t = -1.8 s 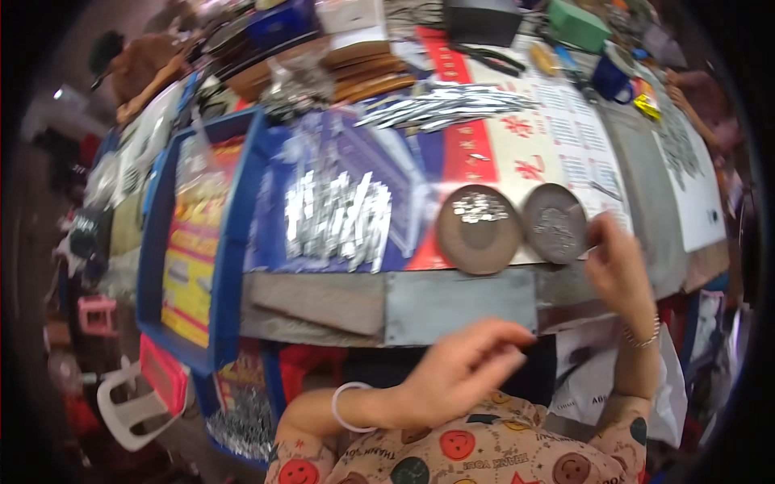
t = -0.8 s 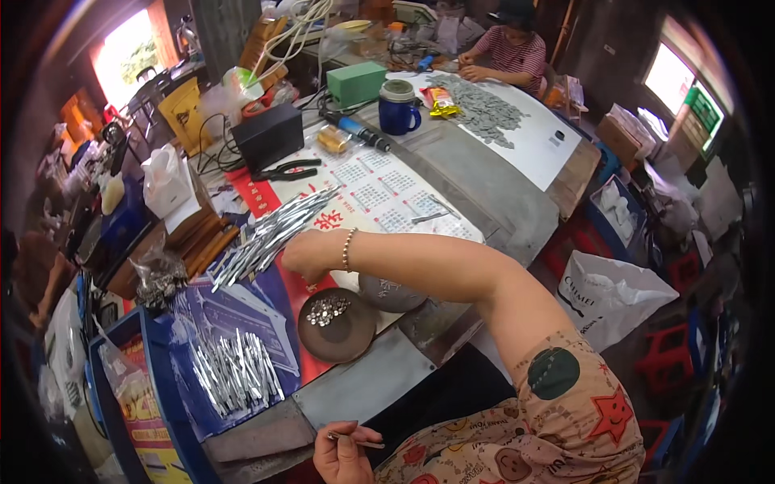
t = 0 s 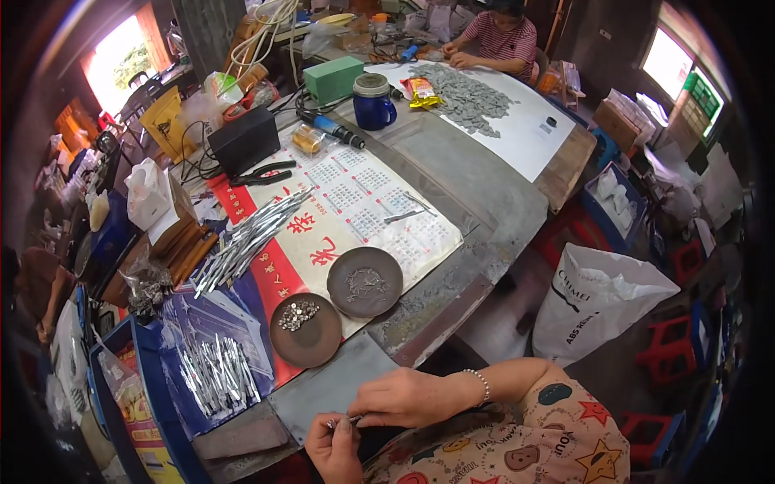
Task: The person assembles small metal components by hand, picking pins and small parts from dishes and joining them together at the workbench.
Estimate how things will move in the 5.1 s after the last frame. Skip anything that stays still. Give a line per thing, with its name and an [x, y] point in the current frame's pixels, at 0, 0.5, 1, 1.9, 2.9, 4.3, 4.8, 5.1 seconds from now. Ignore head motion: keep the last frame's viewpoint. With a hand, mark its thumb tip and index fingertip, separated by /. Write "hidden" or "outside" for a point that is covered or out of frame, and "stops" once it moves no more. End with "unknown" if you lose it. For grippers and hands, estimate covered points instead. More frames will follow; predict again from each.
thin silver metal strip: [344, 422] [376, 411] [370, 419] [391, 420] [380, 435] [374, 423] [363, 413] [361, 414]
left hand: [344, 423]/[351, 423] [363, 424]/[369, 414] [359, 431]/[366, 426] [389, 429]/[382, 419] [385, 435]/[392, 436] [378, 435]/[374, 421] [372, 432]/[361, 415] [370, 435]/[356, 421]
right hand: [368, 425]/[357, 409] [387, 408]/[378, 402] [380, 413]/[371, 408] [404, 417]/[392, 412] [388, 432]/[373, 427] [373, 405]/[391, 416] [362, 421]/[364, 412] [351, 425]/[361, 417]

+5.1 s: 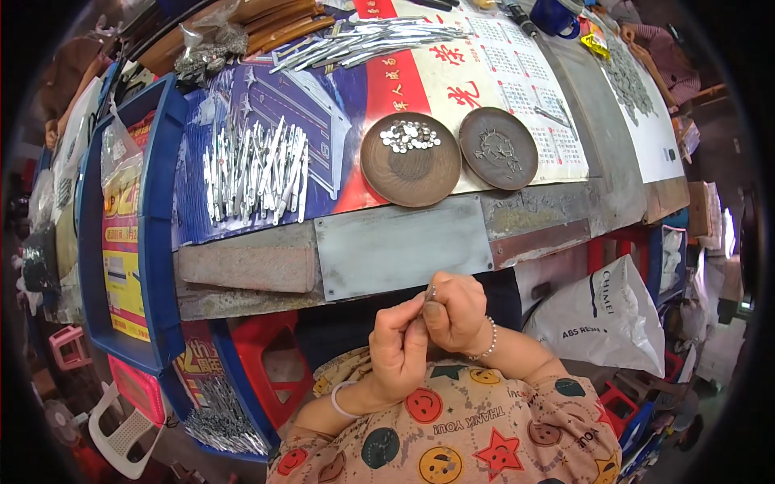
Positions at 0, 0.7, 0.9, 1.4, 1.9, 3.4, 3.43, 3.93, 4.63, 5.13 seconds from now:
thin silver metal strip: [430, 295] [425, 298] [428, 294] [429, 314] [335, 282] hidden hidden hidden hidden hidden
left hand: [421, 325]/[417, 301] [418, 323]/[408, 310] [418, 319]/[408, 307] [415, 323]/[437, 317] [327, 271]/[333, 256] [399, 316]/[411, 295] [400, 322]/[412, 302] [399, 345]/[406, 326] [406, 341]/[412, 330] [410, 343]/[415, 331]
right hand: [416, 305]/[428, 299] [414, 299]/[430, 290] [414, 304]/[430, 299] [433, 285]/[437, 301] [463, 272]/[461, 274] [558, 134]/[560, 119] [555, 131]/[557, 115] [559, 125]/[560, 114] [412, 76]/[405, 65] [396, 80]/[392, 73]

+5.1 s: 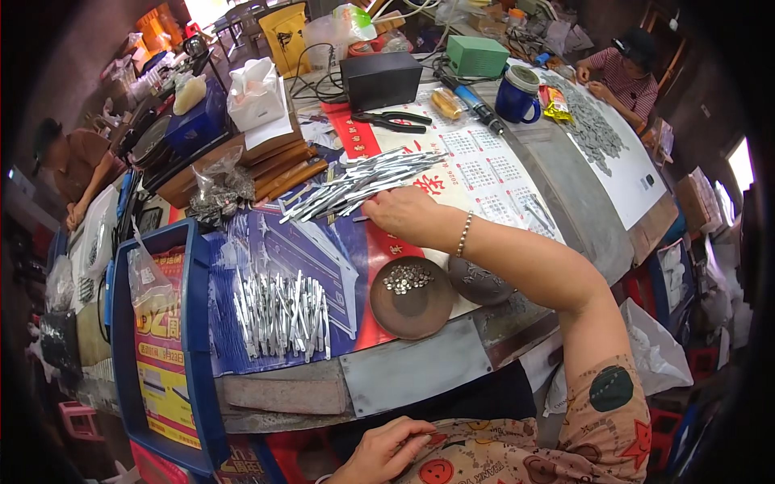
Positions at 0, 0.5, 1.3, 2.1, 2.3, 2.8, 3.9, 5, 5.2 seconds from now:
thin silver metal strip: [363, 218] [381, 277] [421, 401] [431, 409] [433, 405] [442, 389] [439, 390] [448, 397] [444, 401]
left hand: [428, 440]/[432, 431] [405, 424]/[406, 404] [413, 414]/[430, 399] [424, 415]/[437, 407] [425, 412]/[441, 406] [433, 402]/[451, 395] [427, 392]/[438, 396] [445, 416]/[446, 414] [444, 419]/[445, 417]
right hand: [389, 219]/[384, 212] [433, 256]/[419, 245] [504, 286]/[500, 270] [495, 263]/[495, 256] [499, 262]/[497, 254] [496, 261]/[489, 253] [450, 385]/[447, 375] [452, 406]/[458, 401] [452, 409]/[457, 400]

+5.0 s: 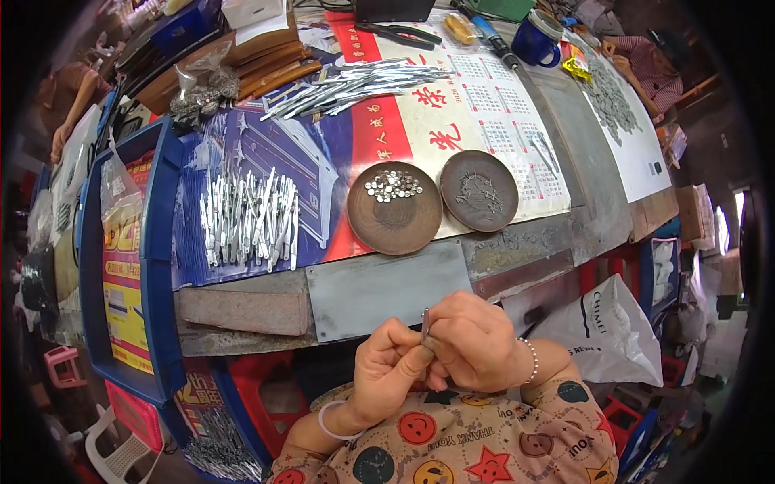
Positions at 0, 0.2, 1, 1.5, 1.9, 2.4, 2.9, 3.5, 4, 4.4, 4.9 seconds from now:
thin silver metal strip: [425, 329] [419, 334] [418, 334] [427, 340] [440, 353] [416, 343] [403, 339] [407, 327] [415, 313] [424, 319] [425, 317]
left hand: [418, 352]/[420, 351] [417, 356]/[418, 354] [414, 356]/[417, 357] [422, 359]/[420, 357] [436, 370]/[438, 369] [407, 357]/[421, 342] [394, 356]/[408, 343] [398, 345]/[407, 332] [409, 334]/[414, 315] [418, 342]/[424, 317] [419, 344]/[422, 322]
right hand: [429, 341]/[436, 334] [428, 344]/[435, 334] [421, 350]/[427, 341] [430, 350]/[437, 342] [441, 364]/[431, 357] [440, 257]/[433, 240] [439, 223]/[428, 209] [434, 268]/[433, 264] [434, 338]/[438, 330] [429, 336]/[436, 330] [426, 333]/[434, 327]

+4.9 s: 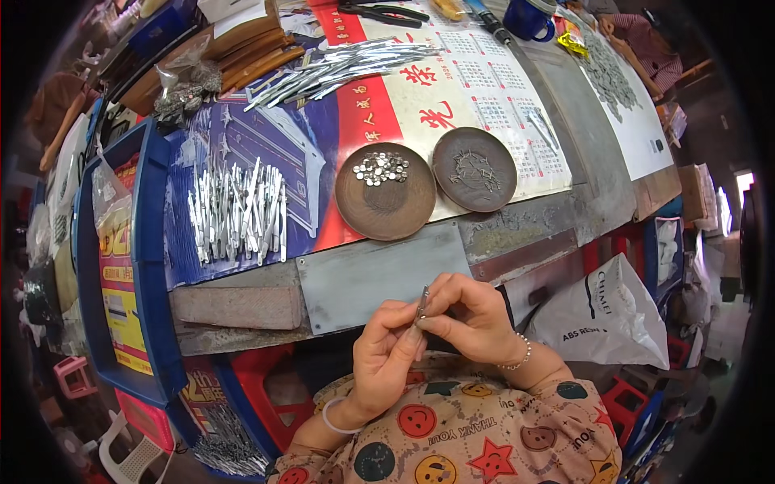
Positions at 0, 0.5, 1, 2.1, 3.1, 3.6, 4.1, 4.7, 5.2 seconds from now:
thin silver metal strip: [423, 305] [411, 323] [409, 320] [408, 300] [419, 307] [410, 313] [414, 320] [413, 313] [431, 320]
left hand: [417, 333]/[420, 310] [411, 347]/[407, 330] [413, 338]/[403, 324] [405, 324]/[398, 296] [414, 333]/[414, 301] [413, 338]/[406, 316] [413, 333]/[408, 320] [408, 333]/[401, 312] [423, 342]/[419, 324]
right hand: [424, 322]/[432, 316] [415, 339]/[418, 322] [416, 332]/[420, 318] [417, 314]/[418, 300] [422, 317]/[429, 308] [413, 323]/[416, 309] [413, 328]/[412, 312] [404, 321]/[407, 305] [417, 328]/[431, 318]

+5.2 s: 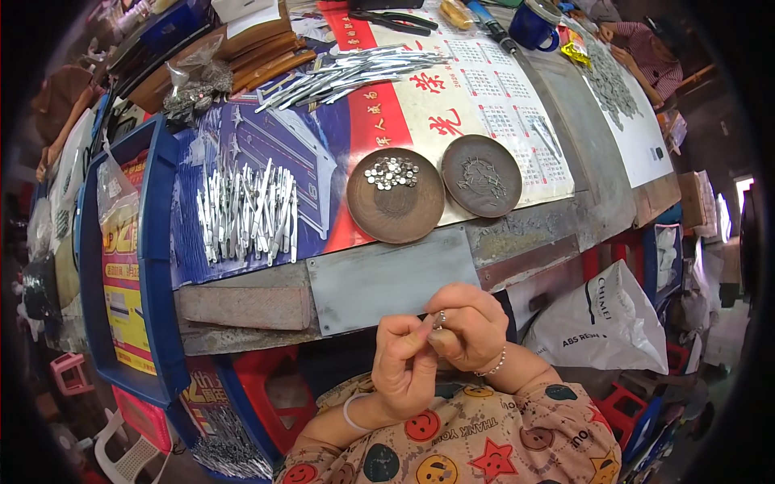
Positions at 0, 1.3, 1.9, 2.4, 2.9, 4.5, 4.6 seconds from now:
thin silver metal strip: [440, 321] [443, 322] [446, 322] [430, 330] [428, 320] [207, 205] [206, 204]
left hand: [430, 343]/[427, 325] [434, 347]/[436, 329] [431, 344]/[432, 326] [417, 352]/[412, 340] [421, 348]/[414, 327] [212, 226]/[208, 218] [212, 223]/[207, 215]
right hand: [426, 328]/[440, 319] [446, 308]/[460, 275] [446, 322]/[454, 329] [426, 326]/[452, 273] [410, 335]/[427, 328] [439, 307]/[447, 309] [440, 307]/[447, 309]

